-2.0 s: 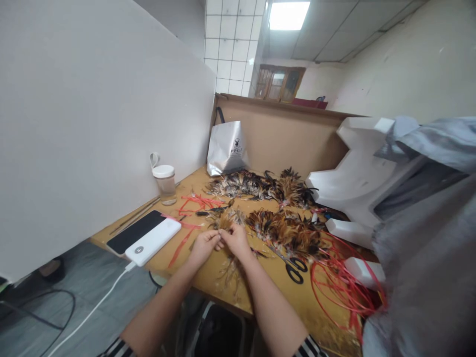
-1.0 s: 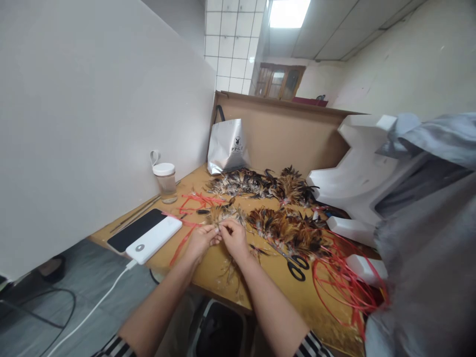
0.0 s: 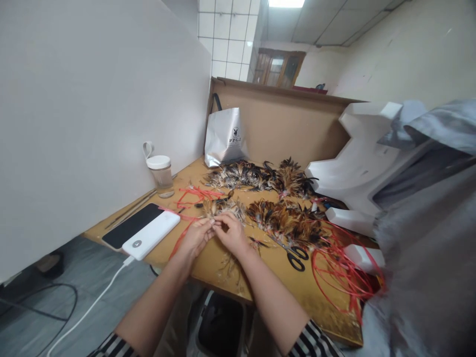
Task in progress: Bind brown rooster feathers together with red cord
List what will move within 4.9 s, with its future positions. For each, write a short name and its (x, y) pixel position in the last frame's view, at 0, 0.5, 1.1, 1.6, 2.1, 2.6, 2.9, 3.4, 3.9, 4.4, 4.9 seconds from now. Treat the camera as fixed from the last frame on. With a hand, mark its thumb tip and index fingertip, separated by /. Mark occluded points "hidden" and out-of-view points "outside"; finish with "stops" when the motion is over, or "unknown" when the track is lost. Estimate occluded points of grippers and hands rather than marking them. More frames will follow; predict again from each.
right hand: (216, 227)/(213, 220) (216, 228)/(210, 219) (228, 211)/(226, 209) (233, 208)/(228, 204) (239, 209)/(236, 207) (235, 217)/(234, 220) (237, 207)/(237, 210) (222, 217)/(221, 217) (222, 217)/(223, 218) (222, 216)/(223, 219) (236, 205)/(232, 203)

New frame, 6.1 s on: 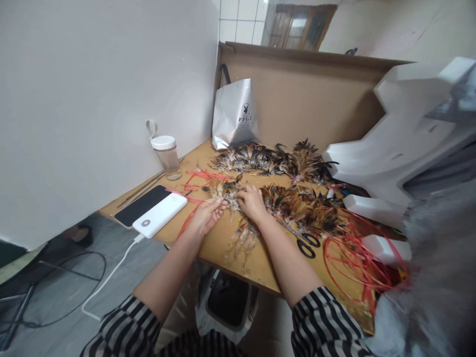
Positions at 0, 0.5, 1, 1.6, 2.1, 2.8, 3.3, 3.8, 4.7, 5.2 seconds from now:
right hand: (240, 199)/(235, 197) (234, 200)/(230, 198) (240, 191)/(238, 191) (230, 201)/(231, 203) (229, 201)/(228, 202) (249, 190)/(247, 192) (248, 190)/(249, 194) (239, 200)/(239, 199) (228, 211)/(227, 211) (227, 212)/(226, 212)

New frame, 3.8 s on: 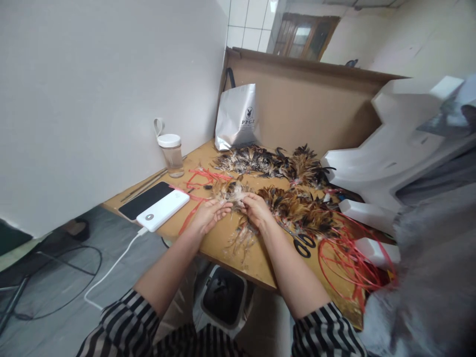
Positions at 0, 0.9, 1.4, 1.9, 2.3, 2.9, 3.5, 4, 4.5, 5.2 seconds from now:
right hand: (240, 199)/(241, 198) (229, 209)/(228, 208) (229, 209)/(227, 210) (231, 201)/(230, 204) (229, 203)/(228, 202) (229, 202)/(232, 203) (229, 213)/(229, 207) (245, 202)/(237, 200) (242, 201)/(238, 196) (233, 201)/(233, 203)

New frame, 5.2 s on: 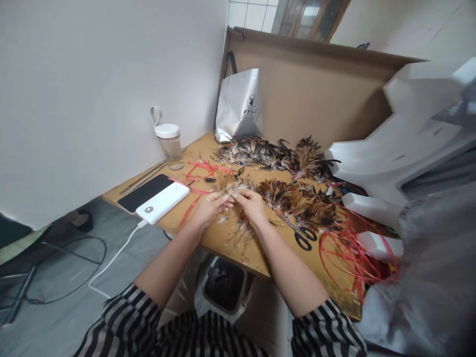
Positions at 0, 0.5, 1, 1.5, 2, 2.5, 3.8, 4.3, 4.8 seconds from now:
small bunch of light brown feathers: (226, 185) (229, 186) (214, 182) (214, 182) (214, 181) (219, 183) (227, 185) (229, 187) (230, 189)
left hand: (229, 197)/(232, 198) (232, 200)/(232, 205) (222, 192)/(223, 195) (221, 191)/(222, 193) (221, 192)/(222, 190) (225, 194)/(227, 192) (230, 199)/(232, 199) (232, 201)/(234, 204) (236, 206)/(236, 211)
right hand: (234, 194)/(233, 196) (234, 194)/(233, 196) (226, 224)/(222, 217) (234, 194)/(234, 196) (235, 196)/(233, 197) (231, 195)/(229, 194) (229, 197)/(232, 198) (232, 197)/(236, 199) (233, 198)/(241, 205)

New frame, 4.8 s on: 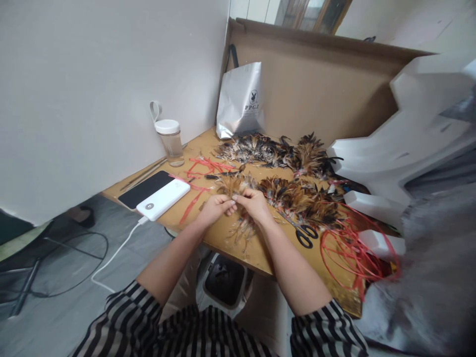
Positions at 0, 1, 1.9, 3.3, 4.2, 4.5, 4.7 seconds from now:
small bunch of light brown feathers: (231, 186) (234, 185) (228, 183) (218, 181) (218, 180) (222, 183) (225, 182)
left hand: (237, 203)/(237, 208) (234, 199)/(236, 203) (230, 195)/(236, 196) (219, 191)/(222, 188) (223, 191)/(223, 189) (228, 192)/(228, 193) (229, 192)/(230, 193)
right hand: (234, 195)/(242, 203) (234, 194)/(235, 190) (231, 198)/(232, 191) (236, 188)/(234, 189) (235, 191)/(235, 194) (233, 197)/(235, 202) (234, 197)/(236, 203)

